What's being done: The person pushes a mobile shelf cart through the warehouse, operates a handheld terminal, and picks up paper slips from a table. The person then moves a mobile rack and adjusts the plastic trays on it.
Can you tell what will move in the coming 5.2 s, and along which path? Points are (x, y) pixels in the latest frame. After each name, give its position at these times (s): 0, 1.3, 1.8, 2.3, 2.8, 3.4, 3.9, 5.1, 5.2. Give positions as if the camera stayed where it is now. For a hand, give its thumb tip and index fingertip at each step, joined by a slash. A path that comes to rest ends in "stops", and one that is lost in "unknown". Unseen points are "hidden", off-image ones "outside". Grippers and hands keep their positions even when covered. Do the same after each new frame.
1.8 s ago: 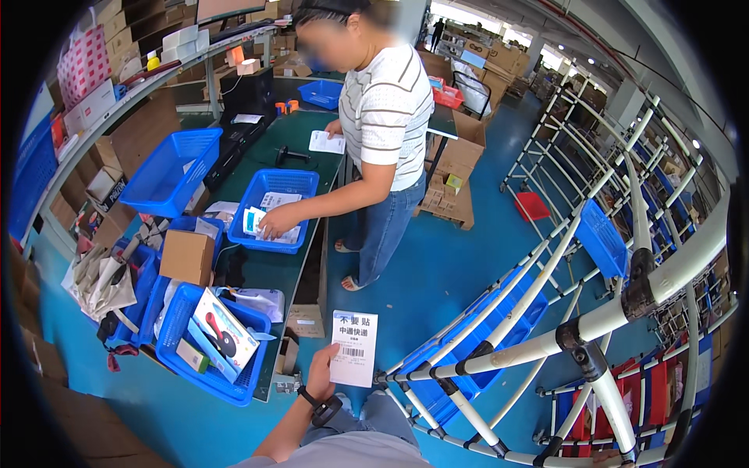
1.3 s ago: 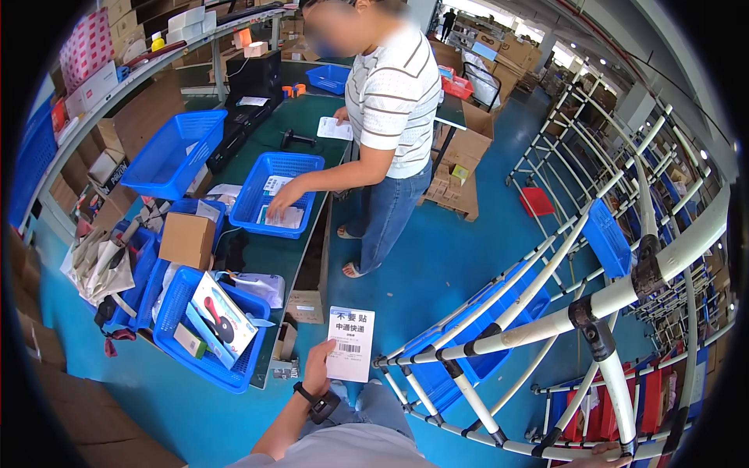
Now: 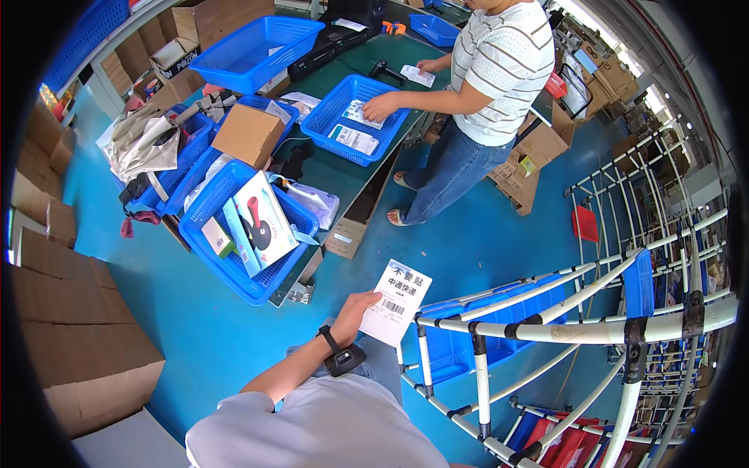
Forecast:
stack of white shipping label slips: (394, 302) (397, 299) (396, 296) (391, 289) (386, 284) (365, 277) (354, 263) (341, 238) (345, 242)
white tube shelf cart with blue trays: (562, 322) (563, 321) (565, 321) (563, 319) (562, 317) (566, 311) (567, 311) (569, 291) (571, 299)
left hand: (378, 297)/(388, 296) (380, 294)/(390, 294) (380, 292)/(390, 294) (374, 290)/(385, 290) (369, 290)/(379, 285) (350, 282)/(361, 278) (336, 262)/(348, 260) (324, 237)/(336, 233) (328, 241)/(341, 239)
right hand: outside outside outside outside outside outside outside/(569, 462) (571, 462)/(567, 438) outside/(561, 449)

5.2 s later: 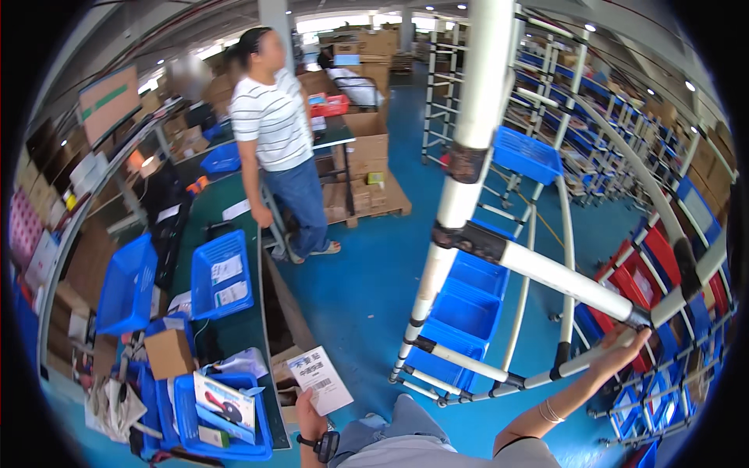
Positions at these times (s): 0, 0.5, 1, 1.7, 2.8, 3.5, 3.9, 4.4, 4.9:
stack of white shipping label slips: (320, 381) (329, 384) (335, 388) (340, 390) (335, 388) (300, 379) (300, 367) (308, 330) (323, 334)
white tube shelf cart with blue trays: (503, 246) (514, 249) (517, 248) (520, 249) (530, 259) (495, 251) (502, 253) (527, 226) (529, 225)
left hand: (308, 392)/(315, 382) (319, 394)/(326, 386) (324, 400)/(330, 391) (329, 401)/(335, 391) (322, 399)/(329, 389) (285, 387)/(293, 375) (284, 377)/(293, 366) (291, 332)/(301, 325) (305, 324)/(320, 318)
right hand: (648, 331)/(624, 326) (653, 331)/(627, 327) (656, 333)/(633, 328) (657, 332)/(638, 321) (661, 343)/(652, 328) (639, 321)/(615, 314) (641, 327)/(618, 320) (620, 268)/(587, 275) (620, 267)/(585, 274)

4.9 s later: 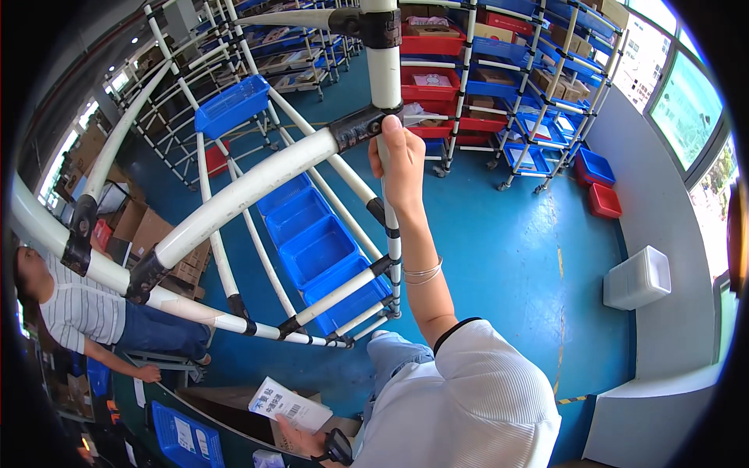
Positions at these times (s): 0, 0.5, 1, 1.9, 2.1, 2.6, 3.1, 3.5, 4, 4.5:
stack of white shipping label slips: (290, 407) (302, 376) (333, 366) (318, 363) (324, 382) (311, 375) (344, 370) (345, 370) (422, 358) (414, 346)
white tube shelf cart with blue trays: (275, 187) (269, 189) (246, 227) (234, 231) (239, 243) (226, 245) (255, 248) (244, 249) (236, 284) (257, 258)
left hand: (275, 420)/(275, 401) (278, 390)/(282, 380) (317, 379)/(309, 353) (306, 372)/(302, 366) (307, 393)/(302, 384) (298, 393)/(293, 387) (320, 388)/(308, 380) (337, 385)/(323, 376) (397, 355)/(390, 344) (399, 346)/(403, 342)
right hand: (392, 119)/(371, 155) (390, 127)/(370, 158) (317, 240)/(313, 235) (661, 200)/(613, 112) (662, 150)/(603, 70) (657, 243)/(570, 270) outside outside (290, 409)/(249, 301) (317, 309)/(356, 187)

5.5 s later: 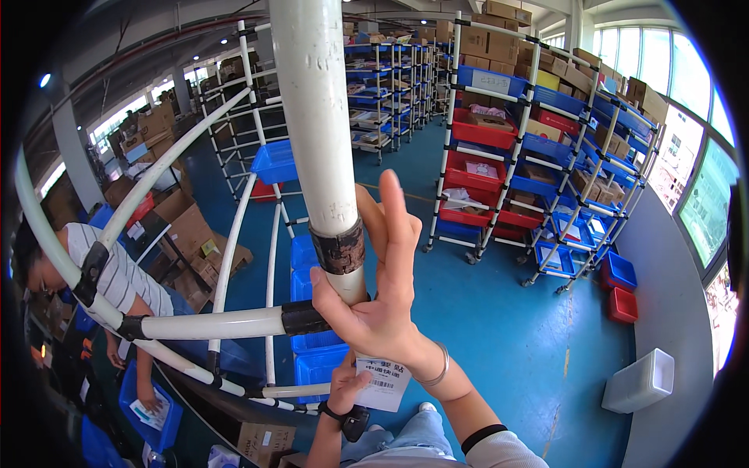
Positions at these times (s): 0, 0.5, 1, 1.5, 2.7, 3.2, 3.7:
stack of white shipping label slips: (382, 383) (384, 382) (419, 382) (432, 378) (375, 378) (366, 383) (369, 387)
white tube shelf cart with blue trays: (275, 257) (274, 263) (297, 279) (312, 277) (266, 248) (272, 241) (272, 249)
left hand: (368, 377)/(376, 376) (371, 377)/(378, 376) (410, 376)/(418, 373) (425, 373)/(433, 370) (364, 370)/(371, 371) (354, 371)/(360, 372) (356, 374)/(363, 375)
right hand: (324, 277)/(389, 179) (326, 279)/(363, 194) (397, 284)/(453, 209) (436, 272)/(504, 208) (314, 281)/(319, 256) (298, 285)/(300, 260) (299, 292)/(303, 264)

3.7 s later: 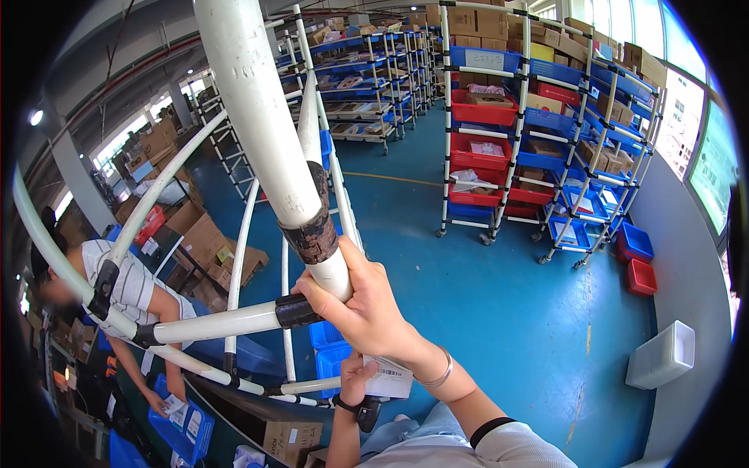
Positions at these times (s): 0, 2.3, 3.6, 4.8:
stack of white shipping label slips: (389, 378) (395, 377) (483, 327) (319, 414)
white tube shelf cart with blue trays: (281, 252) (279, 258) (325, 287) (335, 294)
left hand: (375, 366)/(382, 366) (383, 369)/(389, 367) (474, 320)/(481, 320) (322, 429)/(317, 416)
right hand: (306, 291)/(308, 264) (317, 296)/(321, 266) (481, 203)/(459, 208) (487, 186)/(464, 186)

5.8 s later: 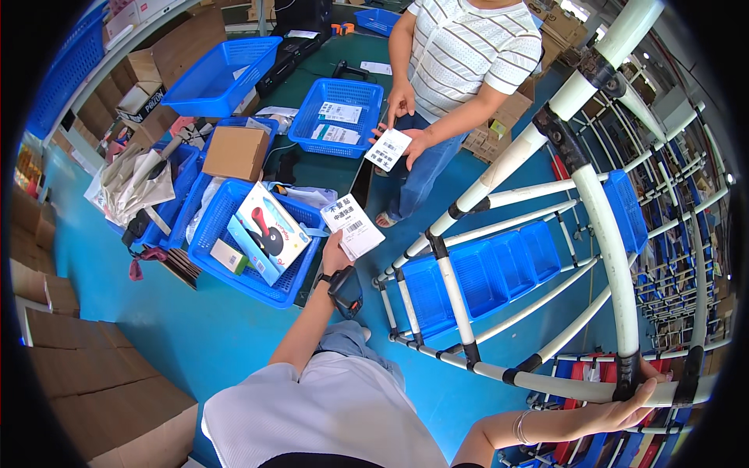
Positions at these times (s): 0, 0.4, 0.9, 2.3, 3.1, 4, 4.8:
stack of white shipping label slips: (352, 227) (347, 230) (356, 227) (346, 259) (342, 404) outside outside
white tube shelf cart with blue trays: (559, 252) (558, 253) (559, 248) (556, 273) (536, 294) (456, 288) (490, 292)
left hand: (340, 233)/(345, 224) (335, 236)/(343, 226) (329, 232)/(345, 220) (310, 276)/(338, 243) (324, 431)/(324, 382) outside outside
right hand: (650, 383)/(652, 363) (654, 385)/(651, 365) (654, 379)/(653, 360) (590, 340)/(591, 293) (515, 265)/(504, 294) (523, 225)/(525, 207) (482, 267)/(482, 234)

